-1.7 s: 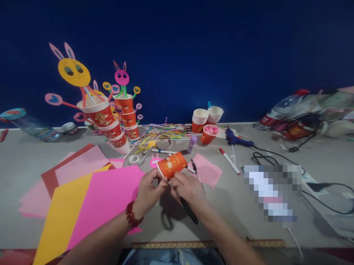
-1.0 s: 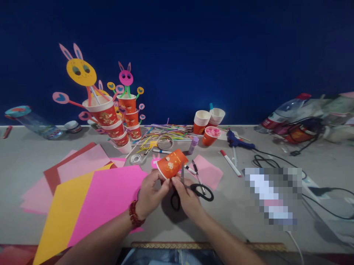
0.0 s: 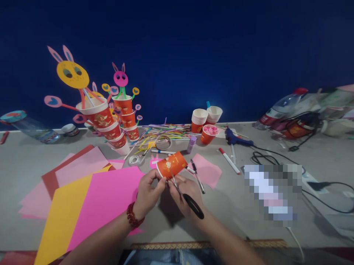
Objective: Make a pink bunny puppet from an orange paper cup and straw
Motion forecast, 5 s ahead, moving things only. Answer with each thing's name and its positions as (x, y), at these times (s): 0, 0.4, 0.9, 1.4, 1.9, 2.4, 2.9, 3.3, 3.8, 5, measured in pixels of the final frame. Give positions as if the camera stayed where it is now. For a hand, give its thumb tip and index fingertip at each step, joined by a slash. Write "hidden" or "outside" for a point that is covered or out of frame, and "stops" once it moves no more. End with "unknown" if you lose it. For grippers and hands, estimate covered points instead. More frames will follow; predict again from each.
orange paper cup with punched holes: (171, 165) (172, 167) (170, 166) (171, 164) (174, 162) (166, 167) (160, 174) (159, 175) (156, 175) (152, 178)
black-handled scissors: (185, 197) (182, 203) (186, 193) (186, 190) (190, 199) (191, 198) (189, 204) (188, 205) (189, 196) (189, 194)
left hand: (164, 177)/(163, 183) (164, 178)/(162, 184) (165, 179)/(163, 186) (166, 177)/(163, 184) (167, 176)/(157, 160) (165, 178)/(159, 158) (162, 179)/(163, 165) (165, 182)/(161, 165) (163, 184)/(150, 164) (160, 186)/(160, 168)
right hand: (170, 180)/(169, 189) (170, 183)/(170, 188) (170, 181)/(170, 192) (172, 178)/(169, 191) (175, 183)/(173, 193) (175, 184)/(178, 197) (171, 190)/(173, 198) (171, 190)/(173, 202) (174, 184)/(174, 199) (174, 182)/(174, 200)

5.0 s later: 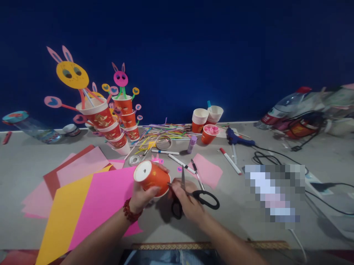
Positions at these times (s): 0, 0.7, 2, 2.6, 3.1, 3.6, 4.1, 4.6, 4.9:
orange paper cup with punched holes: (152, 178) (154, 176) (155, 177) (157, 176) (160, 177) (169, 183) (158, 175) (146, 164) (158, 169)
black-handled scissors: (189, 194) (188, 193) (197, 197) (192, 203) (183, 197) (199, 184) (207, 175) (212, 168) (215, 165)
left hand: (160, 186)/(160, 168) (160, 181)/(162, 171) (150, 175)/(164, 168) (157, 171)/(165, 170) (158, 163)/(168, 170) (158, 184)/(169, 170) (155, 177)/(163, 169) (149, 163)/(148, 154) (163, 179)/(158, 157)
right hand: (174, 183)/(174, 201) (174, 184)/(175, 200) (181, 188)/(183, 205) (174, 194)/(182, 208) (168, 180)/(172, 187) (181, 171)/(188, 183) unknown

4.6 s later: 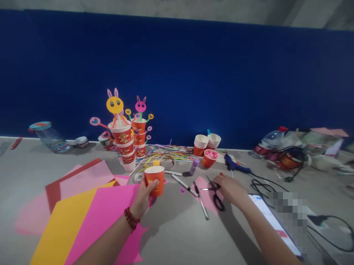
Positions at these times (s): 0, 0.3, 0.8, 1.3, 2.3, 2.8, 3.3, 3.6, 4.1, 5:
orange paper cup with punched holes: (155, 180) (166, 186) (168, 189) (167, 186) stops
bundle of purple and white straws: hidden hidden hidden hidden hidden (174, 138) (180, 172) (185, 217) (186, 222) (187, 221)
left hand: (159, 179)/(156, 171) (170, 196)/(165, 174) (171, 198)/(171, 178) (155, 176)/(155, 166) unknown

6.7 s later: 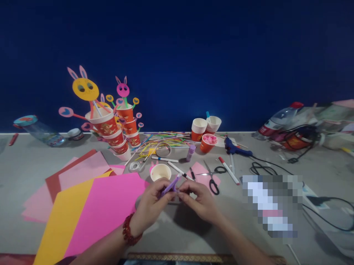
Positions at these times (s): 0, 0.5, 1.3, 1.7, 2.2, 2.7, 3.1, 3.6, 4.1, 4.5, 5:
bundle of purple and white straws: (168, 190) (159, 189) (162, 183) (160, 180) (158, 187) (159, 188) (160, 187) (163, 189) (165, 191) (165, 190) (165, 188)
left hand: (175, 192)/(175, 193) (169, 195)/(167, 194) (171, 189)/(170, 191) (170, 188)/(169, 191) (168, 192)/(166, 193) (169, 194)/(168, 196) (170, 193)/(169, 197) (168, 194)/(169, 194) (170, 196)/(170, 199) stops
right hand: (179, 193)/(179, 197) (172, 198)/(172, 203) (174, 195)/(175, 201) (173, 195)/(173, 203) (172, 196)/(172, 202) (173, 198)/(172, 207) (174, 198)/(173, 209) (176, 196)/(174, 203) stops

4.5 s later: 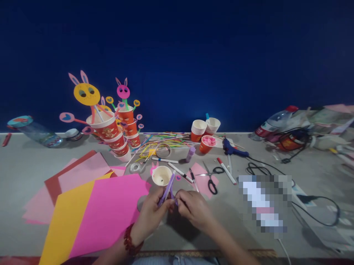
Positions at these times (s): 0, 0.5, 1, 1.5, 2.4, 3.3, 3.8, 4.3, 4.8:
bundle of purple and white straws: (167, 192) (167, 191) (169, 195) (169, 194) (166, 193) (162, 189) (174, 200) (182, 195) (185, 199)
left hand: (174, 199)/(172, 202) (173, 201)/(173, 200) (171, 206)/(173, 207) (171, 215)/(176, 213) (179, 206)/(174, 206) (175, 199)/(171, 200) (189, 216)/(181, 220) (176, 202)/(176, 204) (175, 202)/(175, 208)
right hand: (178, 200)/(178, 206) (177, 200)/(177, 205) (178, 203)/(178, 206) (175, 212)/(177, 209) (186, 200)/(184, 207) (237, 264)/(239, 264) (172, 199)/(176, 196) (181, 192)/(182, 191) (179, 197)/(180, 200)

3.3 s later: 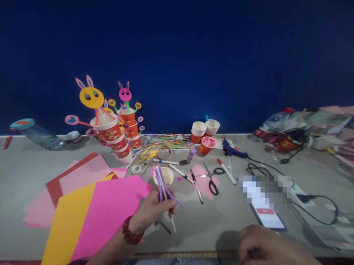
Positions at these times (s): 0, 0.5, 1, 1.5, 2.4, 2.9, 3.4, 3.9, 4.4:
bundle of purple and white straws: (164, 190) (177, 201) (184, 195) (187, 199) (186, 198) (188, 197) (188, 198) (193, 195) (186, 197)
left hand: (178, 200)/(174, 200) (192, 216)/(184, 220) (179, 203)/(178, 205) (177, 202)/(177, 208) (178, 203)/(177, 210) (175, 205)/(175, 199) (171, 201)/(179, 204) (142, 198)/(142, 214) (172, 211)/(174, 205)
right hand: (240, 264)/(242, 264) (175, 200)/(179, 197) (184, 192)/(184, 191) (182, 197)/(182, 200) (181, 196)/(183, 198) (182, 194)/(184, 197) (180, 196)/(182, 200) (189, 192)/(189, 195) (182, 195)/(183, 196)

